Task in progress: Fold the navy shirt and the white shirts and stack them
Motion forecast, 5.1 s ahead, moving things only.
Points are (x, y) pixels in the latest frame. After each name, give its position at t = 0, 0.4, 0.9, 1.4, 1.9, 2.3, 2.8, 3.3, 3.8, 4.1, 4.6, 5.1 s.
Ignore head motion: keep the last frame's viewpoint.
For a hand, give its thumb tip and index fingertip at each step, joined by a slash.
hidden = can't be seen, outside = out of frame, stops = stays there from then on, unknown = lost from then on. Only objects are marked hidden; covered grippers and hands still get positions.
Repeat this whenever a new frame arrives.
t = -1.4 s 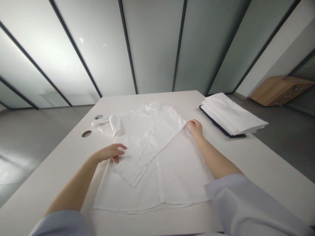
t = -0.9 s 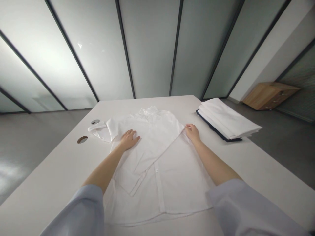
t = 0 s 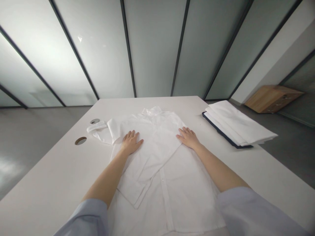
white button-up shirt: (157, 161) (160, 157) (158, 151) (158, 152) (156, 150) (156, 150) (158, 152) (159, 151) (160, 153) stops
left hand: (141, 140)/(138, 133) (142, 136)/(137, 130) (142, 133)/(139, 130) (140, 134)/(139, 133) (111, 133)/(112, 132) (106, 136)/(106, 134) (128, 117)/(130, 114) (141, 135)/(140, 130) (141, 135)/(141, 130) (139, 132)/(136, 124) (138, 134)/(140, 130) (136, 133)/(139, 129)
right hand: (177, 136)/(178, 130) (176, 132)/(178, 127) (175, 137)/(176, 131) (175, 137)/(175, 131) (175, 137)/(176, 132) (175, 137)/(176, 131) (175, 137)/(176, 131) (175, 136)/(176, 132) (164, 125)/(166, 124) (171, 113)/(169, 114) (181, 126)/(180, 130) (192, 139)/(188, 139)

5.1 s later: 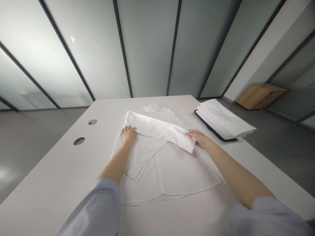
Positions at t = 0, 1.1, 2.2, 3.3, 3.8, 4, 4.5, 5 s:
white button-up shirt: (157, 149) (156, 150) (159, 165) (160, 172) (158, 172) stops
left hand: (133, 132)/(135, 128) (131, 137)/(129, 131) (141, 137)/(135, 129) (143, 124)/(140, 118) (140, 125)/(142, 123) (138, 131)/(142, 129) (149, 130)/(146, 124) (149, 132)/(144, 124)
right hand: (185, 135)/(182, 135) (181, 143)/(180, 137) (173, 137)/(175, 132) (165, 122)/(162, 121) (165, 121)/(163, 120) (167, 124)/(164, 125) (158, 130)/(159, 124) (157, 129)/(160, 123)

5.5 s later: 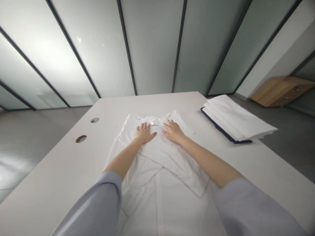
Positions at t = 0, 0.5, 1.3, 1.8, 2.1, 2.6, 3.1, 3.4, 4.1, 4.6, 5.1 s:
white button-up shirt: (158, 163) (157, 144) (155, 126) (155, 126) (155, 126) (154, 126) (155, 126) (155, 125) (155, 121) stops
left hand: (156, 132)/(150, 125) (152, 135)/(149, 131) (147, 131)/(144, 129) (152, 143)/(146, 132) (150, 140)/(150, 133) (156, 149)/(150, 135) (153, 143)/(147, 140) (154, 142)/(150, 138) (158, 149)/(157, 142) (156, 146)/(156, 144) (150, 144)/(155, 142)
right hand: (162, 131)/(163, 124) (161, 134)/(162, 126) (166, 139)/(166, 131) (166, 139)/(166, 133) (167, 139)/(166, 134) (169, 137)/(169, 136) (168, 141)/(169, 140) (167, 141)/(168, 137) (167, 139)/(166, 137) (167, 139)/(166, 139) (162, 148)/(165, 141)

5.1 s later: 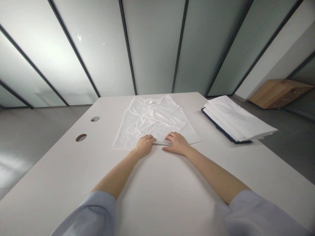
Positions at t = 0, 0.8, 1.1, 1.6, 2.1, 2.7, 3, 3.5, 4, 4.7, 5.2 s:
white button-up shirt: (155, 121) (155, 120) (155, 120) (158, 124) (162, 135) (158, 136) (158, 135) (158, 131) (160, 130) (159, 135) (159, 135)
left hand: (151, 144)/(156, 142) (144, 142)/(151, 140) (123, 145)/(131, 137) (114, 145)/(119, 142) (109, 118)/(112, 117) (148, 129)/(144, 123) (149, 131)/(142, 124) (159, 139)/(153, 132) (147, 138)/(142, 131) (134, 143)/(130, 138) (157, 128)/(153, 121)
right hand: (163, 148)/(165, 141) (176, 140)/(170, 137) (189, 140)/(181, 135) (204, 140)/(197, 138) (215, 111)/(215, 110) (170, 128)/(171, 122) (169, 132)/(174, 125) (169, 128)/(172, 122) (171, 137)/(172, 131) (185, 137)/(186, 133) (158, 127)/(161, 121)

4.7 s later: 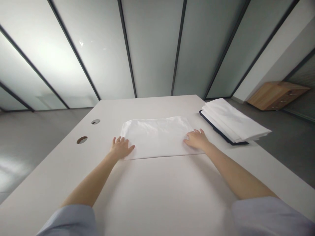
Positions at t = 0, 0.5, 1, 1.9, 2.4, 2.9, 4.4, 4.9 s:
white button-up shirt: (158, 136) (158, 137) (157, 138) (157, 132) (157, 144) (157, 146) (157, 144) (157, 143)
left hand: (134, 144)/(130, 139) (156, 129)/(153, 123) (137, 129)/(133, 123) (157, 138)/(149, 138) (137, 130)/(134, 129) (140, 134)/(133, 130) (142, 133)/(141, 126) (141, 134)/(140, 131)
right hand: (184, 139)/(185, 135) (158, 128)/(160, 123) (176, 124)/(179, 121) (173, 128)/(173, 127) (173, 132)/(174, 131) (170, 132)/(170, 124) (175, 132)/(171, 125) (173, 134)/(172, 131)

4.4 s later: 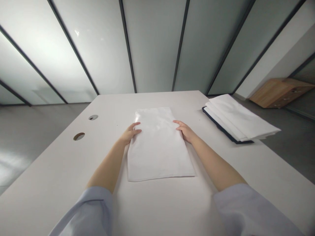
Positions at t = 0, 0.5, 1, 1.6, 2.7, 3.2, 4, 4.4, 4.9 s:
white button-up shirt: (157, 141) (157, 140) (159, 106) (155, 129) (158, 124) (159, 126) (159, 126) (159, 127) (158, 129)
left hand: (141, 130)/(140, 123) (141, 131)/(140, 128) (136, 91)/(134, 87) (146, 148)/(150, 135) (139, 136)/(141, 129) (145, 137)/(140, 123) (142, 132)/(142, 130) (139, 126)/(139, 130) (136, 128)/(133, 123)
right hand: (176, 129)/(172, 122) (174, 131)/(173, 128) (182, 92)/(182, 89) (178, 145)/(170, 135) (176, 137)/(173, 131) (183, 131)/(180, 131) (181, 132)/(178, 131) (181, 129)/(179, 128) (181, 127)/(182, 119)

